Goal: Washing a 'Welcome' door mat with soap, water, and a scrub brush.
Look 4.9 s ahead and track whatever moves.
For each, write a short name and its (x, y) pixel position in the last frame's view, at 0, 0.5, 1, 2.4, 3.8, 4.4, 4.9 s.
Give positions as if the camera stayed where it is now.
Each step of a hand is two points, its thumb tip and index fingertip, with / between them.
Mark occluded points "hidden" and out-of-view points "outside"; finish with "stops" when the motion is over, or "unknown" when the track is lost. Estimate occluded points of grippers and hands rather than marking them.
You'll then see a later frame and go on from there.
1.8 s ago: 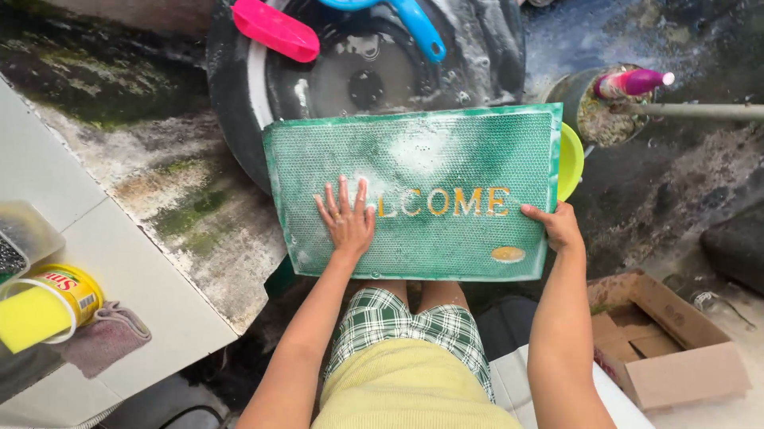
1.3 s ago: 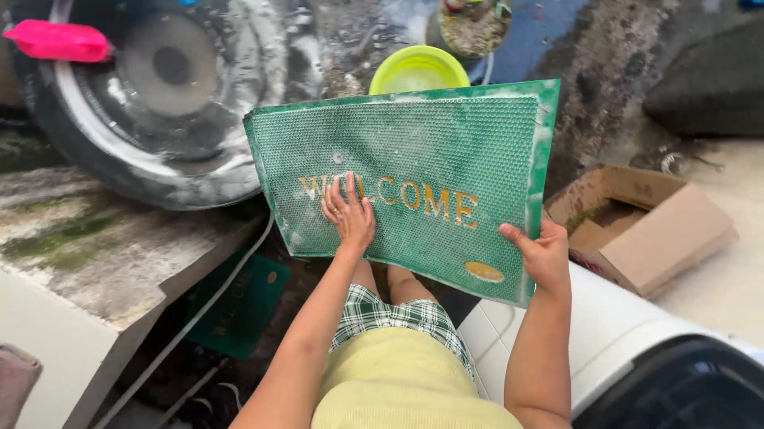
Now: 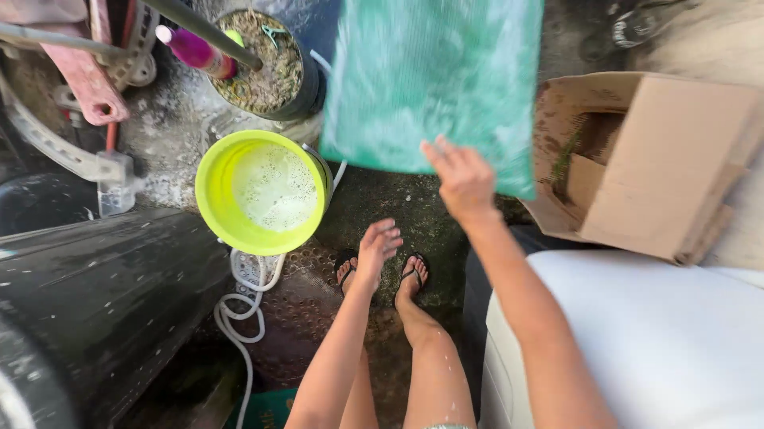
green Welcome door mat: (432, 83) (478, 114) (536, 48) (535, 193) (448, 225) (452, 244) (498, 269)
left hand: (386, 232)/(391, 220) (407, 239)/(412, 232) (403, 213)/(409, 204) (403, 213)/(382, 149) (397, 184)/(376, 155) (435, 278)/(432, 255) (390, 314)/(384, 302)
right hand: (454, 159)/(428, 142) (511, 108)/(498, 106) (681, 99)/(672, 54) (597, 199)/(571, 167) (425, 288)/(439, 271) (496, 224)/(515, 166) (564, 251)/(563, 222)

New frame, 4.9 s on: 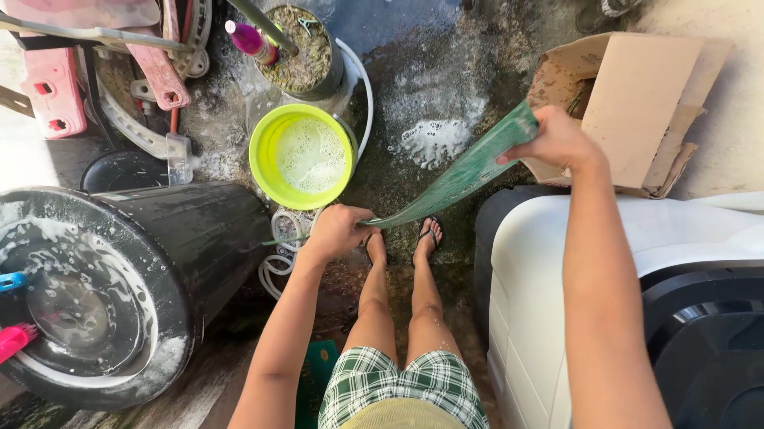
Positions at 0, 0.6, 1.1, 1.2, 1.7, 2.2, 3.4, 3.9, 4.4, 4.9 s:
green Welcome door mat: (454, 185) (572, 59) (416, 158) (408, 176) (501, 11) (413, 147) (477, 169) (395, 261) (402, 285) (408, 279)
left hand: (376, 232)/(371, 224) (409, 190)/(392, 164) (395, 261)/(392, 254) (391, 267)/(389, 262) (388, 228)/(389, 223) (380, 232)/(382, 227) (326, 229)/(270, 177) (384, 252)/(380, 226) (356, 284)/(357, 256) (370, 297)/(374, 269)
right hand: (502, 163)/(498, 141) (577, 85)/(555, 67) (416, 221)/(413, 215) (424, 202)/(423, 197) (542, 34)/(524, 10) (417, 194)/(415, 187) (560, 124)/(559, 94) (410, 244)/(447, 181) (381, 308)/(408, 257) (387, 311)/(412, 270)

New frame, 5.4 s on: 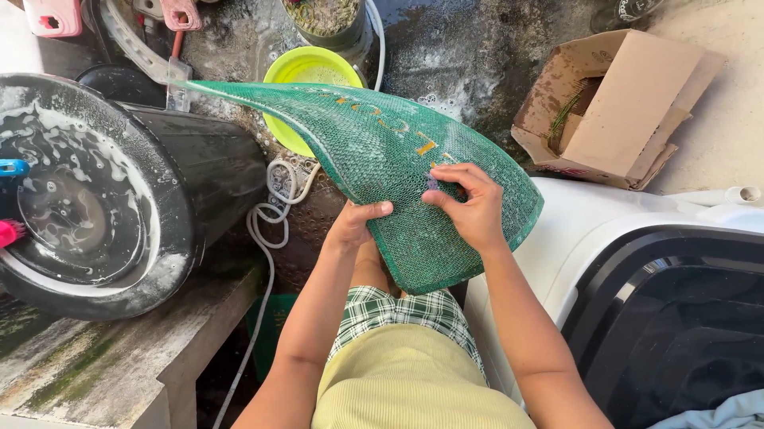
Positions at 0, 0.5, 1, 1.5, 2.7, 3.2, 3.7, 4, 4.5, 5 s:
green Welcome door mat: (403, 167) (400, 172) (398, 174) (399, 176) (143, 320) (135, 248) (164, 240) (176, 224) (147, 192) (141, 199)
blue plastic water dipper: (12, 168) (12, 168) (12, 168) (12, 168) (12, 168) (12, 168) (12, 168) (12, 168) (28, 174) (44, 167)
left hand: (386, 206)/(393, 178) (383, 208)/(392, 176) (382, 213)/(391, 181) (383, 216)/(392, 185) (136, 282)/(135, 250) (84, 241)/(72, 235) (235, 298)/(199, 264) (233, 284)/(203, 256) (204, 241)/(165, 217) (153, 214)/(123, 210)
right hand: (423, 198)/(433, 173) (442, 202)/(426, 182) (444, 209)/(430, 191) (447, 212)/(438, 199) (195, 315)/(169, 299) (206, 295)/(147, 272) (176, 256)/(122, 243) (40, 196)/(16, 187) (47, 175)/(64, 175) (62, 180)/(74, 177)

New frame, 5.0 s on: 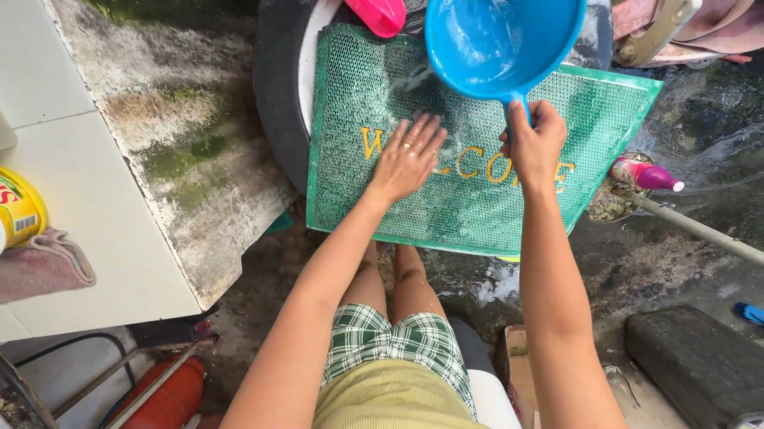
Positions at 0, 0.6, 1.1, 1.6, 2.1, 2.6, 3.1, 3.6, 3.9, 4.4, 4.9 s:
pink scrub brush: (377, 13) (340, 6) (428, 206) (411, 163) (403, 117) (392, 67) (387, 57) (383, 56) (415, 160) (421, 129) (417, 183)
blue plastic water dipper: (504, 42) outside stops
left hand: (431, 154)/(428, 116) (387, 149)/(380, 113) (381, 133)/(381, 98) (380, 124)/(373, 84) (380, 123)/(370, 83) (383, 125)/(372, 85) (384, 124)/(370, 84) (385, 121)/(368, 79) (384, 118)/(368, 77) (383, 119)/(369, 78) (374, 167)/(353, 134)
right hand: (511, 101)/(517, 116) (353, 45)/outside (413, 200)/(442, 183) (391, 154)/(416, 135) (390, 124)/(417, 106) (386, 107)/(414, 88) (384, 95)/(412, 81) (379, 93)/(405, 82) (400, 158)/(424, 147) (405, 134)/(429, 127) (405, 194)/(427, 183)

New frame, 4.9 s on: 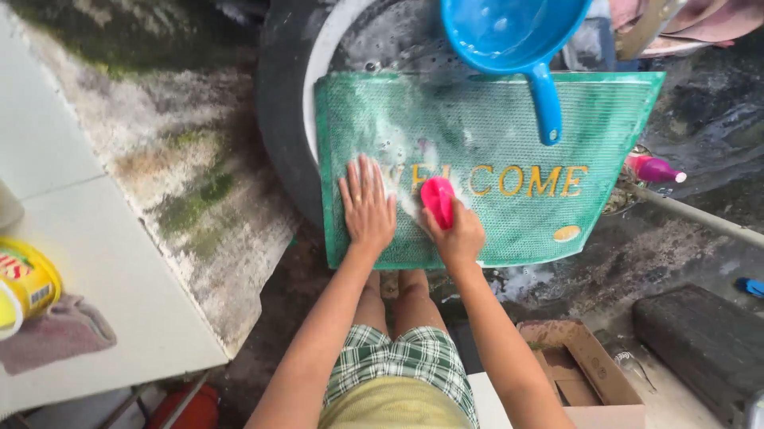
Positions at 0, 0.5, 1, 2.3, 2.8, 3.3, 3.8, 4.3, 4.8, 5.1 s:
pink scrub brush: (438, 203) (403, 158) (401, 207) (455, 221) (404, 221) (350, 111) (336, 164) (342, 65) (339, 198) (375, 150)
blue plastic water dipper: (514, 26) (514, 26) (514, 26) (514, 26) (514, 26) (514, 26) (514, 26) (514, 26) outside (515, 4)
left hand: (395, 190)/(372, 158) (391, 218)/(359, 193) (394, 221)/(356, 191) (386, 221)/(367, 189) (379, 214)/(354, 188) (327, 209)/(293, 200) (327, 205)/(290, 197) (328, 205)/(293, 196) (360, 196)/(305, 187) (390, 175)/(351, 135)
right hand: (427, 215)/(450, 203) (396, 170)/(415, 149) (395, 182)/(409, 154) (426, 217)/(438, 188) (390, 227)/(401, 198) (351, 133)/(366, 105) (336, 151)/(346, 122) (331, 121)/(348, 93) (504, 68)/(556, 50) (497, 79)/(505, 86)

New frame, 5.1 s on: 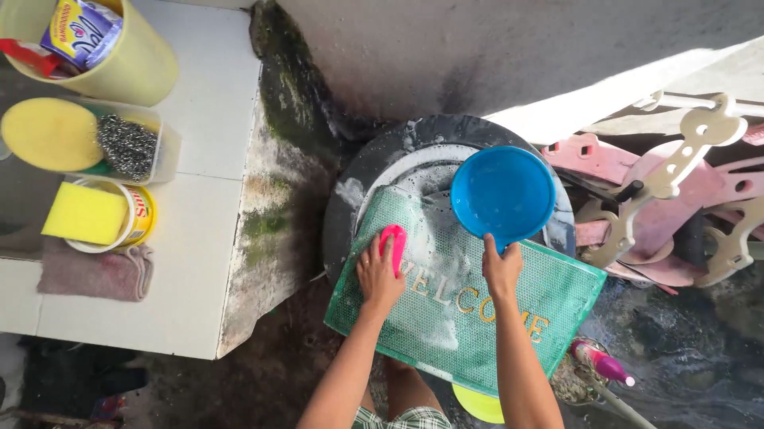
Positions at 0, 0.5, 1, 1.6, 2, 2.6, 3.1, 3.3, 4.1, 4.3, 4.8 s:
pink scrub brush: (393, 248) (388, 249) (378, 244) (367, 214) (363, 235) (349, 263) (371, 228) (365, 241) (357, 280) (392, 213) (400, 295)
blue plastic water dipper: (503, 195) (465, 174) (460, 166) stops
left hand: (396, 270)/(382, 231) (400, 268)/(381, 232) (369, 316)/(317, 263) (365, 308)/(316, 248) (364, 311)/(317, 250) (365, 306)/(318, 252) (367, 306)/(319, 250) (370, 308)/(321, 251) (369, 310)/(320, 252) (371, 314)/(321, 254) (388, 311)/(361, 250)
right hand: (487, 234)/(492, 241) (463, 214)/(465, 220) (356, 259)/(392, 239) (357, 231)/(373, 209) (353, 248)/(372, 223) (352, 251)/(371, 227) (364, 226)/(385, 204) (360, 243)/(381, 220) (367, 242)/(386, 222) (366, 243)/(389, 223) (400, 299)/(423, 280)

